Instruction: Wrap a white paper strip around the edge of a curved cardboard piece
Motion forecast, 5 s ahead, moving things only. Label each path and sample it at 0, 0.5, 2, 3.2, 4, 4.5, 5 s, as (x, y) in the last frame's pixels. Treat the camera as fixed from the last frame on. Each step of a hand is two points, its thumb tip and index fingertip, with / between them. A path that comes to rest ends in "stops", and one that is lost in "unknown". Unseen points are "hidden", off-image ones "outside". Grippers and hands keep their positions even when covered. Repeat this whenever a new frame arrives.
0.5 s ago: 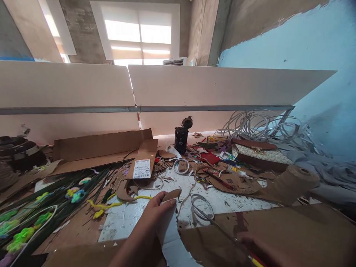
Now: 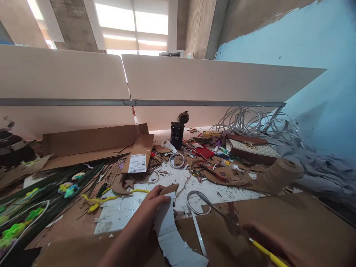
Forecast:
curved white and brown cardboard piece: (169, 233) (169, 233) (160, 233) (167, 229) stops
coiled white paper strip: (198, 205) (198, 205) (196, 207) (187, 207) (187, 206) (184, 203) (183, 203)
left hand: (172, 200)/(170, 193) (181, 203)/(175, 197) (171, 193)/(167, 196) (176, 197)/(176, 196) (178, 193)/(175, 196) (175, 192)/(173, 199) (174, 194)/(173, 199)

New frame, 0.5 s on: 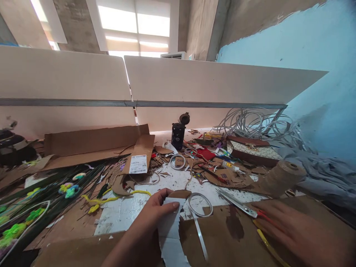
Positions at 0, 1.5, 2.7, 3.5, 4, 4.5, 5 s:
curved white and brown cardboard piece: (170, 234) (160, 234) (167, 230) stops
coiled white paper strip: (200, 206) (197, 208) (188, 208) (188, 207) (185, 204) (184, 204) (185, 207)
left hand: (181, 204)/(176, 198) (172, 193)/(167, 197) (177, 198)/(177, 197) (179, 194)/(176, 197) (176, 192)/(174, 199) (175, 194)/(173, 200) (172, 194)/(170, 198)
right hand: (258, 221)/(252, 210) (202, 238)/(196, 249) (178, 189)/(181, 196) (179, 190)/(183, 196) (179, 190)/(182, 197) (177, 191)/(180, 198) (181, 193)/(179, 194)

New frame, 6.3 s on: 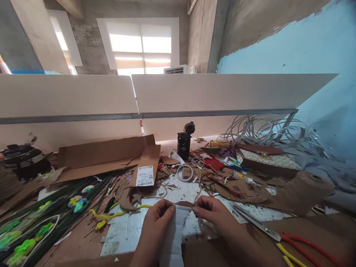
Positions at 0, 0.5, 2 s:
curved white and brown cardboard piece: (173, 239) (174, 237) (179, 249)
left hand: (178, 206)/(175, 212) (177, 207)/(175, 212) (190, 216)/(182, 221)
right hand: (191, 207)/(198, 213) (191, 209)/(197, 212) (189, 219)/(190, 222)

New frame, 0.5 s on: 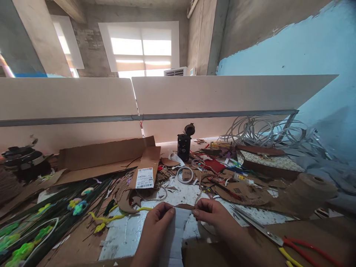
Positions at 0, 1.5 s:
curved white and brown cardboard piece: (174, 240) (179, 254)
left hand: (176, 210)/(174, 215) (190, 219)/(182, 224)
right hand: (191, 212)/(197, 215) (189, 222)/(190, 225)

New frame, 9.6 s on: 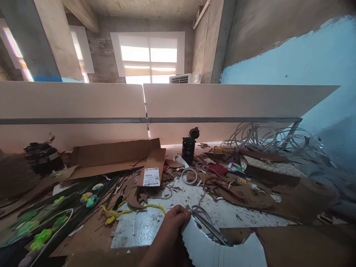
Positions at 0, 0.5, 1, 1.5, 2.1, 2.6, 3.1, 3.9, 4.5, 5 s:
curved white and brown cardboard piece: (209, 251) (203, 252) (186, 251) (178, 247) (178, 247) (175, 245) (179, 244) (191, 251) stops
coiled white paper strip: (201, 216) (201, 216) (204, 224) (201, 226) (205, 217) (212, 217) (212, 219) (204, 226) stops
scissors with red and yellow handles: hidden hidden (248, 232) (266, 233) stops
left hand: (191, 212)/(185, 217) (188, 211)/(184, 214) (196, 208)/(191, 217) (192, 210)/(187, 215) (193, 220)/(190, 221) (186, 211)/(183, 214) (194, 222)/(191, 209) (197, 233)/(196, 223) (195, 234)/(196, 224) (194, 233)/(196, 224)

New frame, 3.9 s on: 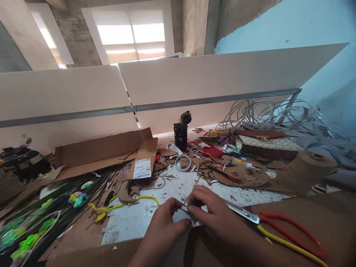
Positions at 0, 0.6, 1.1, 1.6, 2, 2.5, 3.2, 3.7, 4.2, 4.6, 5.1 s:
curved white and brown cardboard piece: (180, 241) (180, 241) (180, 241) (180, 240) (180, 240) (180, 239) (178, 236) (175, 237) (178, 238) (185, 241) (186, 246)
coiled white paper strip: (193, 215) (193, 215) (192, 215) (191, 214) (192, 215) (193, 212) (195, 208) (205, 209) (193, 213) stops
left hand: (187, 222)/(186, 212) (184, 224)/(186, 213) (184, 223)/(186, 213) (184, 222)/(186, 213) (184, 221)/(186, 211) (184, 209)/(186, 214) (183, 206)/(183, 211) (183, 206)/(183, 212) (181, 216)/(182, 208) (188, 223)/(188, 209) (187, 228)/(186, 206)
right hand: (190, 208)/(192, 211) (190, 209)/(193, 211) (189, 208)/(192, 211) (191, 208)/(192, 212) (191, 208)/(192, 212) (189, 209)/(192, 214) (193, 206)/(188, 206) (194, 200)/(193, 197) (187, 208)/(190, 210) (189, 208)/(191, 212) (195, 214)/(195, 216)

